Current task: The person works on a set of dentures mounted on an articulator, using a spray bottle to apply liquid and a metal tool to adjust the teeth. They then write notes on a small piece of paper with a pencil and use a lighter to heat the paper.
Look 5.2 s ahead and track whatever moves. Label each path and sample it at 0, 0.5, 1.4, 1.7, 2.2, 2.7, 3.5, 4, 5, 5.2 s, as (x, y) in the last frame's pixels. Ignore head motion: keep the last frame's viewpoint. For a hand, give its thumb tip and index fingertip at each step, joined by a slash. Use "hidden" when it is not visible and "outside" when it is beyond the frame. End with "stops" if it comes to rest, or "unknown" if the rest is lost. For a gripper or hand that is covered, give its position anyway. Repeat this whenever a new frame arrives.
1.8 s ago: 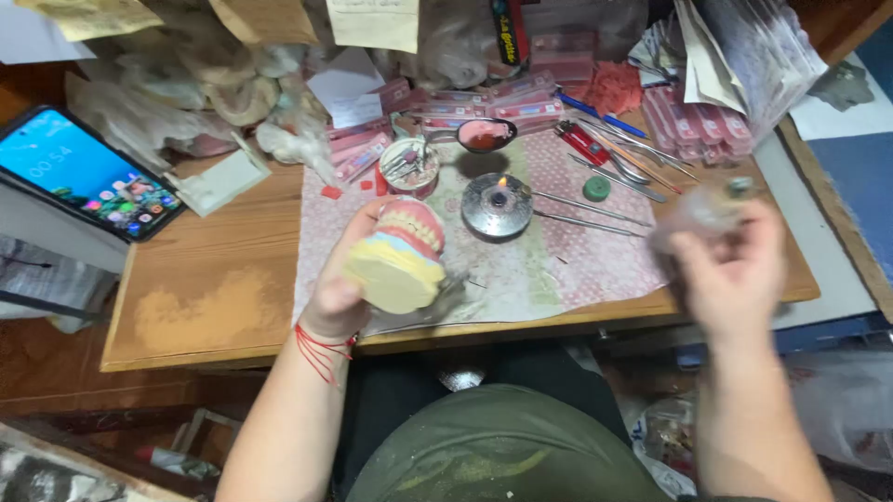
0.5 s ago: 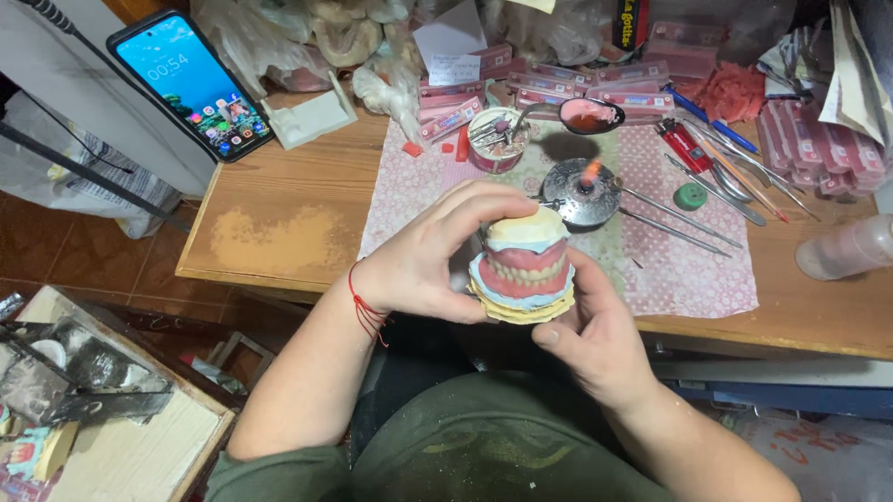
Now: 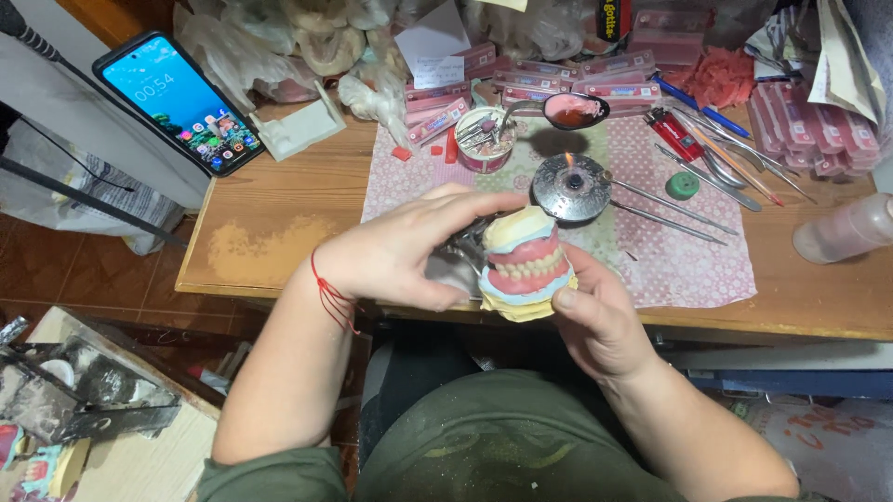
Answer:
articulator with plaster casts and upper denture: (519, 261) (514, 268) (516, 269) (515, 271) (496, 254) (489, 248) (499, 247) (478, 291) (474, 286) (439, 234)
pink wax lower denture: (527, 279) (520, 281) (519, 285) (519, 286) (536, 284) (543, 284) (565, 284) (543, 307) (499, 225) (443, 162)
left hand: (469, 299)/(517, 200) (496, 242)/(547, 202) (512, 236)/(551, 223) (504, 235)/(550, 231) (489, 230)/(505, 172) (485, 218)/(467, 153) (462, 298)/(468, 161) (480, 215)/(485, 226) (473, 290)/(494, 245) (443, 247)/(457, 223)
right hand: (554, 298)/(520, 244) (548, 282)/(510, 241) (537, 278)/(521, 236) (536, 282)/(520, 243) (545, 287)/(519, 230) (558, 302)/(526, 235) (585, 297)/(550, 233) (554, 339)/(518, 266) (562, 223)/(552, 194) (818, 245)/(810, 250)

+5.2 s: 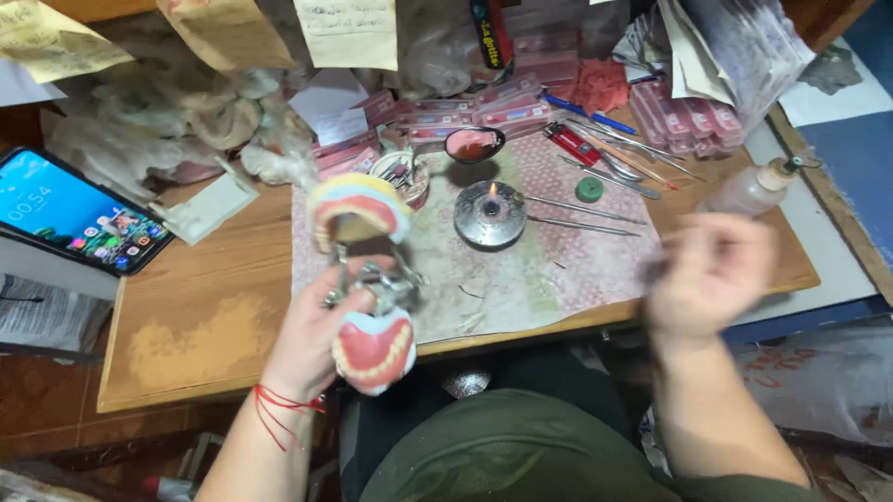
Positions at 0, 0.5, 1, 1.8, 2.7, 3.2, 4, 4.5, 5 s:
articulator with plaster casts and upper denture: (370, 284) (335, 215) (342, 221) (338, 216) (339, 216) (344, 216) (356, 224) (346, 232) (338, 230)
pink wax lower denture: (357, 213) (299, 176) (334, 192) (363, 241) (356, 236) (360, 236) (354, 246) (582, 256) (593, 250)
translucent squeeze bottle with metal nozzle: (746, 195) (736, 205) (483, 295) (434, 308) (682, 215) (720, 215) (720, 215) (720, 215) (728, 211)
left hand: (375, 298)/(387, 269) (345, 229)/(324, 200) (351, 236)/(333, 208) (346, 237)/(328, 212) (349, 242)/(338, 226) (355, 245)/(344, 230) (364, 242)/(353, 221) (353, 239)/(340, 227) (350, 243)/(327, 212)
right hand: (704, 223)/(700, 228) (709, 206)/(745, 184) (477, 333)/(482, 267) (423, 345)/(432, 286) (669, 222)/(700, 190) (725, 233)/(742, 233) (372, 250)/(384, 250) (597, 265)/(604, 263) (696, 218)/(731, 198)

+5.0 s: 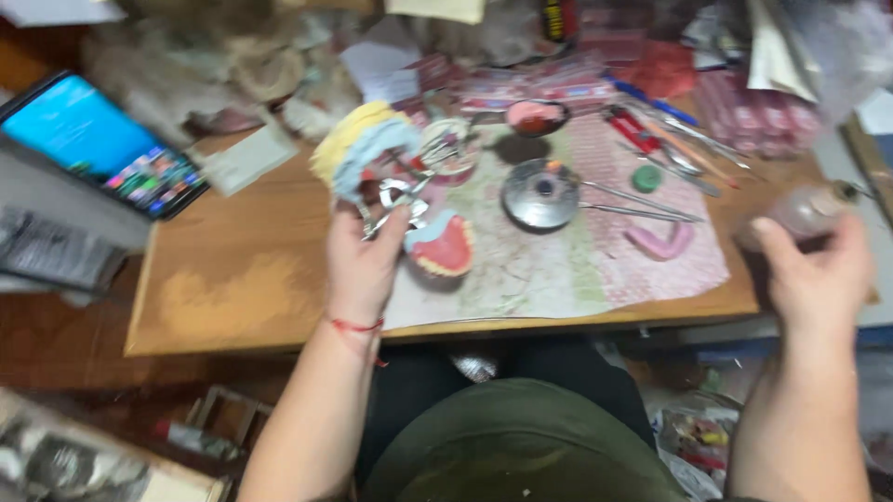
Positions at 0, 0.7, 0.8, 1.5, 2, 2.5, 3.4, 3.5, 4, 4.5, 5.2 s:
translucent squeeze bottle with metal nozzle: (798, 216) (491, 287) (495, 284) (502, 297) (512, 292) (519, 273) (522, 273) (524, 280) (516, 303) (511, 279) (525, 270)
left hand: (405, 207)/(384, 172) (407, 205)/(374, 174) (404, 206)/(374, 179) (399, 198)/(372, 181) (395, 198)/(369, 178) (399, 202)/(376, 186) (399, 209)/(385, 201) (394, 208)/(381, 203) (391, 207)/(375, 197) (406, 211)/(384, 186) (402, 212)/(382, 196)
right hand: (761, 221)/(804, 203) (468, 323)/(489, 268) (473, 318)/(495, 268) (485, 327)/(497, 284) (498, 323)/(509, 276) (504, 301)/(517, 253) (514, 301)/(511, 252) (515, 310)/(512, 260) (503, 336)/(510, 282) (498, 316)/(504, 258) (517, 300)/(520, 256)

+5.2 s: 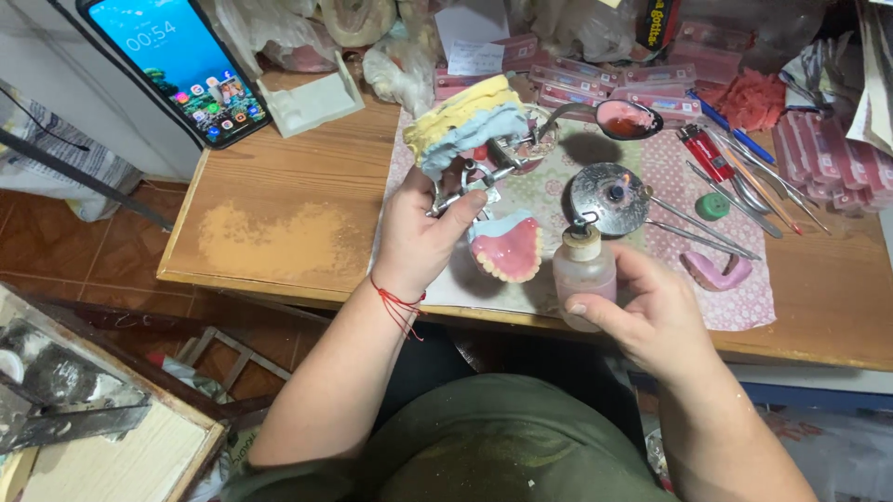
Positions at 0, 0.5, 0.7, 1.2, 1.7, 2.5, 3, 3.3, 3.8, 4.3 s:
articulator with plaster casts and upper denture: (474, 174) (462, 165) (462, 166) (458, 163) (452, 163) (438, 191) (411, 193) (402, 186) (385, 200) (399, 199)
translucent squeeze bottle with metal nozzle: (585, 276) (572, 307) (555, 294) (547, 308) (567, 299) (837, 287) (840, 287) (838, 284) (863, 285) (866, 287)
left hand: (476, 192)/(456, 172) (464, 186)/(442, 152) (462, 185)/(440, 160) (463, 183)/(439, 156) (457, 186)/(434, 168) (432, 204)/(412, 201) (393, 200)/(368, 223) (387, 194)/(371, 218) (372, 208)/(351, 242) (281, 196)/(265, 208)
right hand: (571, 304)/(582, 261) (553, 342)/(573, 280) (534, 331)/(560, 273) (522, 349)/(553, 281) (543, 327)/(573, 270) (818, 294)/(805, 316) (843, 286)/(866, 252) (833, 287)/(850, 261) (831, 286)/(882, 268) (825, 294)/(880, 279)

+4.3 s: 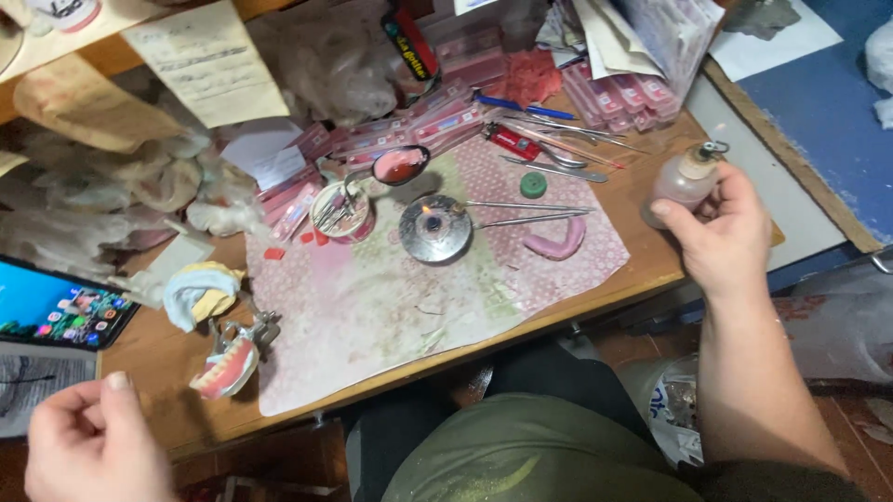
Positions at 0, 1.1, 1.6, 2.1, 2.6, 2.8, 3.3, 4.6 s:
pink wax lower denture: (555, 244) (571, 214) (534, 211) (538, 214) (537, 216) (535, 218) (438, 286) (347, 302)
translucent squeeze bottle with metal nozzle: (684, 184) (670, 191) (577, 239) (584, 238) (588, 245) (592, 241) (603, 243) (512, 274)
left hand: (115, 375)/(107, 391) (551, 244)/(549, 235) (513, 219)/(528, 223) (516, 219)/(534, 225) (514, 222)/(530, 229) (511, 225)/(528, 232) (419, 302)/(433, 297) (363, 327)/(345, 255)
right hand: (656, 206)/(691, 171) (646, 211)/(676, 174) (558, 273)/(577, 207) (564, 265)/(587, 208) (565, 274)/(590, 213) (572, 265)/(596, 209) (587, 269)/(608, 215) (506, 308)/(511, 251)

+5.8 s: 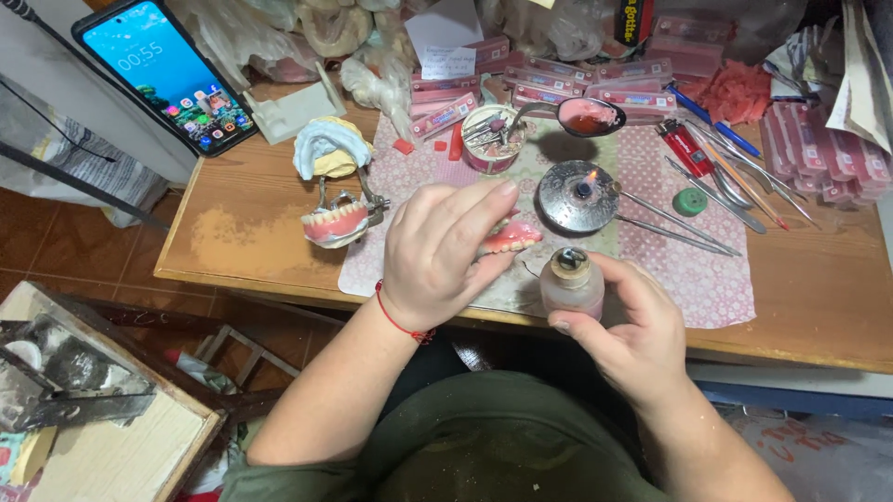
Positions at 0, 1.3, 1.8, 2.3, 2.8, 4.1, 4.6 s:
pink wax lower denture: (509, 238) (524, 241) (537, 246) (502, 247) (516, 296) (485, 270) (479, 274)
translucent squeeze bottle with metal nozzle: (572, 286) (593, 288) (572, 293) (608, 293) (583, 296) (798, 292) (798, 292)
left hand: (518, 238)/(512, 188) (508, 240)/(523, 217) (506, 236)/(544, 229) (533, 297)/(504, 173) (524, 348)/(549, 241) (469, 291)/(469, 262) (469, 288)/(461, 276)
right hand: (551, 315)/(577, 259) (564, 315)/(601, 261) (549, 319)/(580, 260) (584, 325)/(622, 256) (569, 329)/(591, 266) unknown

